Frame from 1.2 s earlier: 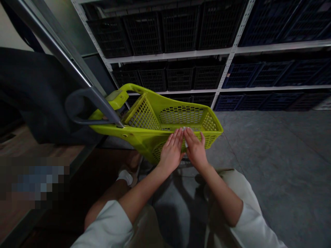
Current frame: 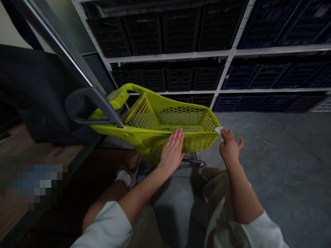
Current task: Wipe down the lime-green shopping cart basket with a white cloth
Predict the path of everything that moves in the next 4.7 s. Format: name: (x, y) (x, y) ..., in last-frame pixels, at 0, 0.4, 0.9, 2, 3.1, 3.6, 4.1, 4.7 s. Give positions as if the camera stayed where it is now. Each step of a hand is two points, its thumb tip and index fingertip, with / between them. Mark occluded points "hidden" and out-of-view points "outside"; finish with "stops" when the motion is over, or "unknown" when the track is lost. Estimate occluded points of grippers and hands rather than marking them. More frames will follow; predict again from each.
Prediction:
lime-green shopping cart: (162, 127) (162, 127) (162, 128) (161, 130) (162, 153) (163, 168) (174, 164) (178, 165)
small white cloth: (219, 132) (184, 132) (201, 131) (200, 132) (225, 159) (228, 192) (214, 225) (212, 242)
left hand: (184, 153)/(184, 133) (183, 151)/(183, 133) (184, 153)/(183, 133) (183, 154)/(183, 134) (189, 179)/(179, 156) (178, 182)/(167, 162) (168, 172)/(158, 153) (165, 175)/(156, 156)
right hand: (223, 142)/(218, 129) (192, 147)/(184, 132) (204, 144)/(199, 129) (210, 146)/(202, 131) (241, 176)/(224, 158) (243, 212)/(226, 193) outside/(214, 228) outside/(213, 246)

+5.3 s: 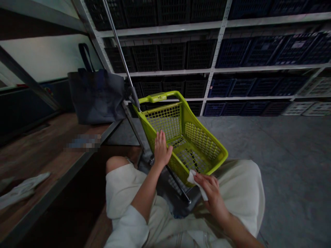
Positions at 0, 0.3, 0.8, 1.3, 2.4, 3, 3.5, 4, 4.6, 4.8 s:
lime-green shopping cart: (181, 139) (177, 129) (174, 123) stops
small white cloth: (194, 179) (174, 160) (183, 144) (176, 148) (200, 137) (196, 139) (177, 146) (186, 142) (196, 140) (178, 146)
left hand: (169, 145)/(164, 132) (163, 135)/(164, 125) (171, 149)/(173, 143) (175, 153)/(175, 140) (174, 156)/(175, 142) stops
right hand: (203, 191)/(193, 176) (186, 174)/(175, 156) (195, 152)/(184, 142) (183, 152)/(175, 141) (206, 150)/(199, 135) (203, 152)/(195, 138) (184, 158)/(175, 145) (190, 156)/(184, 141) (199, 153)/(194, 138) (183, 158)/(175, 145)

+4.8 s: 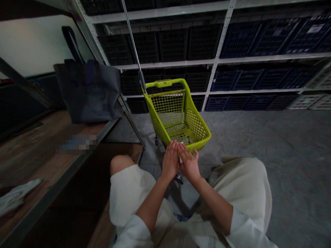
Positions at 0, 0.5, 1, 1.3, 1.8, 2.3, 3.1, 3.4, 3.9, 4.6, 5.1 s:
small white cloth: (181, 147) (201, 140) (200, 137) (195, 142) (199, 138) (206, 136) (204, 135) (188, 142) (204, 135) (183, 144) (197, 140)
right hand: (186, 160)/(177, 145) (203, 153)/(197, 137) (210, 152)/(200, 137) (197, 154)/(191, 139) (209, 153)/(199, 138) (211, 151)/(207, 134) (211, 149)/(204, 134) (192, 157)/(186, 140) (212, 149)/(203, 135) (196, 158)/(184, 143) (199, 154)/(193, 138)

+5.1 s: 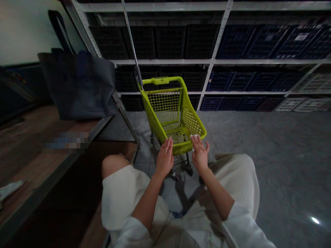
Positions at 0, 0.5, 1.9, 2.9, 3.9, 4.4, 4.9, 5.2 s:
small white cloth: (194, 138) (177, 142) (185, 139) (175, 142) (194, 137) (178, 142) (175, 150) (189, 140)
right hand: (195, 152)/(190, 137) (188, 157)/(178, 143) (188, 152)/(181, 138) (182, 157)/(172, 143) (205, 150)/(194, 137) (180, 156)/(171, 143) (179, 152)/(171, 141) (202, 151)/(189, 139)

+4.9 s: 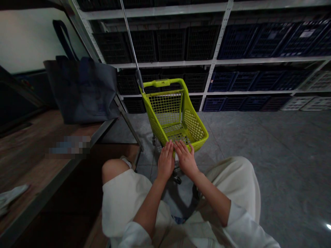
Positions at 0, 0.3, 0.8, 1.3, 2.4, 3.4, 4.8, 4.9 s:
small white cloth: (176, 153) (191, 143) (178, 154) (206, 136) (196, 143) (178, 148) (203, 136) (195, 140)
right hand: (181, 155)/(173, 144) (205, 154)/(191, 142) (185, 162)/(177, 145) (213, 153)/(205, 135) (198, 159)/(192, 141) (182, 163)/(173, 147) (208, 150)/(202, 135) (198, 154)/(193, 138)

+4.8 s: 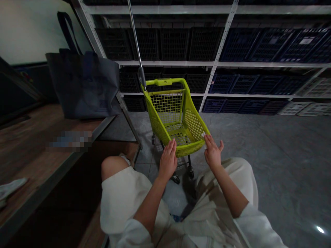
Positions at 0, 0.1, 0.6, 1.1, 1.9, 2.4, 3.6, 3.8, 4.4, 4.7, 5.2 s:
small white cloth: (204, 136) (196, 140) (199, 139) (205, 135) (183, 145) (198, 142) (177, 146) (190, 143) (178, 150) (196, 140) (182, 149)
right hand: (209, 150)/(204, 135) (199, 154)/(194, 138) (207, 155)/(198, 139) (214, 148)/(205, 135) (192, 157)/(180, 146) (197, 157)/(192, 140) (185, 161)/(175, 146) (203, 156)/(192, 142) (181, 161)/(175, 145) (207, 154)/(197, 140) (186, 159)/(180, 144)

